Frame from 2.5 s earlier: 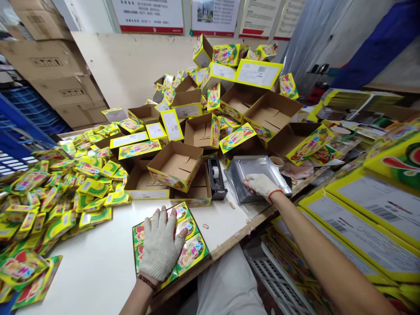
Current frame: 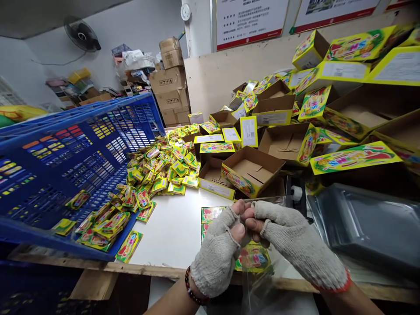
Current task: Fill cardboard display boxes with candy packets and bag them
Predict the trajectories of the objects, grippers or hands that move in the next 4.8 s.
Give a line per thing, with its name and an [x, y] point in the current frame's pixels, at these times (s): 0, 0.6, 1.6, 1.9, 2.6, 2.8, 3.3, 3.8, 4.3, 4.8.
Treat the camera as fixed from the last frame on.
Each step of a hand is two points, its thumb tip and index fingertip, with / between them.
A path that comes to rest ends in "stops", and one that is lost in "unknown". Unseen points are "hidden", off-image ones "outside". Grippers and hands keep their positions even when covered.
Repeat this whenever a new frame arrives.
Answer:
clear plastic bag: [266, 254] [257, 259] [288, 239] [289, 214] [237, 227] [234, 232] [233, 237] [235, 240] stops
left hand: [244, 225]/[242, 200] [255, 234]/[247, 202] [228, 207]/[224, 200] [203, 200]/[195, 193] [200, 203]/[202, 200] [207, 209]/[193, 192] [205, 205]/[207, 209] [225, 211]/[228, 213] [253, 227]/[256, 215] [264, 244]/[259, 221]
right hand: [243, 219]/[240, 223] [243, 221]/[242, 224] [376, 212]/[363, 224] outside [267, 227]/[268, 218] [245, 216]/[253, 194] [249, 214]/[245, 203] [253, 217]/[246, 211] [266, 251]/[259, 242] [269, 265]/[274, 263]

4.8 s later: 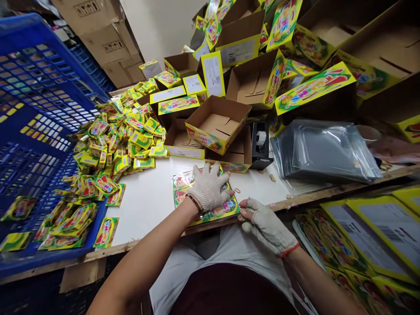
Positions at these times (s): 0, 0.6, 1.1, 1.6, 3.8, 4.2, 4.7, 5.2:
left hand: [233, 191]/[229, 173] [240, 203]/[229, 175] [241, 203]/[229, 175] [239, 202]/[226, 167] [181, 229]/[188, 229] [181, 228]/[186, 231] [191, 238]/[196, 222] [199, 221]/[201, 218]
right hand: [236, 209]/[242, 204] [268, 154]/[266, 158] [267, 166]/[264, 170] [241, 185]/[248, 191] [255, 172]/[259, 176] [224, 215]/[233, 221] [195, 235]/[201, 236] [203, 239]/[207, 238]

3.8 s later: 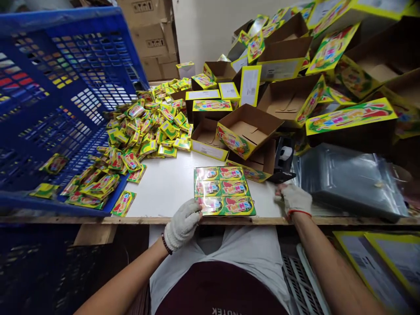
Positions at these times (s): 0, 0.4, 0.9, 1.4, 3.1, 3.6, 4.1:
clear plastic bag: [222, 191] [221, 191] [220, 192] [222, 192] [213, 196] stops
left hand: [197, 216]/[204, 216] [197, 215]/[200, 219] [205, 226]/[213, 212] [213, 214]/[215, 212] [198, 194]/[195, 190] [199, 198]/[193, 191] [199, 197]/[200, 195]
right hand: [273, 182]/[276, 188] [243, 211]/[248, 220] [212, 222]/[213, 227] [217, 230]/[217, 232] [197, 191]/[217, 192] unknown

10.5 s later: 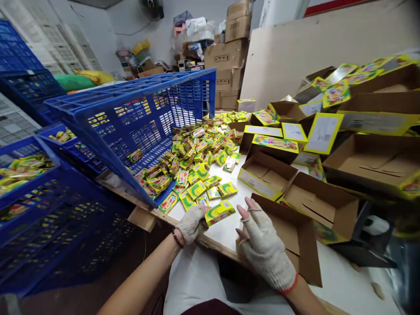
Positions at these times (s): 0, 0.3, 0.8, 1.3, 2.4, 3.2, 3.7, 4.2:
open cardboard display box: [285, 236] [285, 236] [285, 236] [285, 236] [285, 236] [285, 236] [285, 236] [277, 232]
bunch of yellow-green candy packets: [219, 213] [216, 244] [219, 221] [215, 220] [212, 230] [206, 208] [205, 206] [264, 236]
left hand: [211, 206]/[214, 217] [199, 220]/[202, 218] [207, 209]/[212, 207] [197, 196]/[198, 189] [200, 212]/[205, 209] [197, 198]/[198, 188] unknown
right hand: [242, 226]/[233, 211] [230, 249]/[220, 248] [220, 224]/[218, 217] [225, 226]/[216, 216] [218, 238]/[213, 221] [213, 218]/[208, 202] [204, 220]/[204, 195] [263, 235]/[265, 235]

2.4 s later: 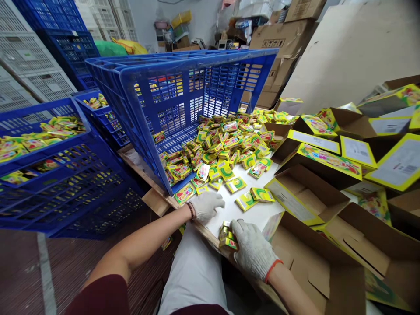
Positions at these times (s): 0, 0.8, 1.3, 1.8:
bunch of yellow-green candy packets: [228, 237] [226, 212] [223, 208] [301, 272]
left hand: [218, 214]/[222, 212] [217, 198]/[219, 188] unknown
right hand: [235, 249]/[230, 228] [232, 226]/[229, 206] [220, 223]/[224, 196] [304, 272]/[299, 268]

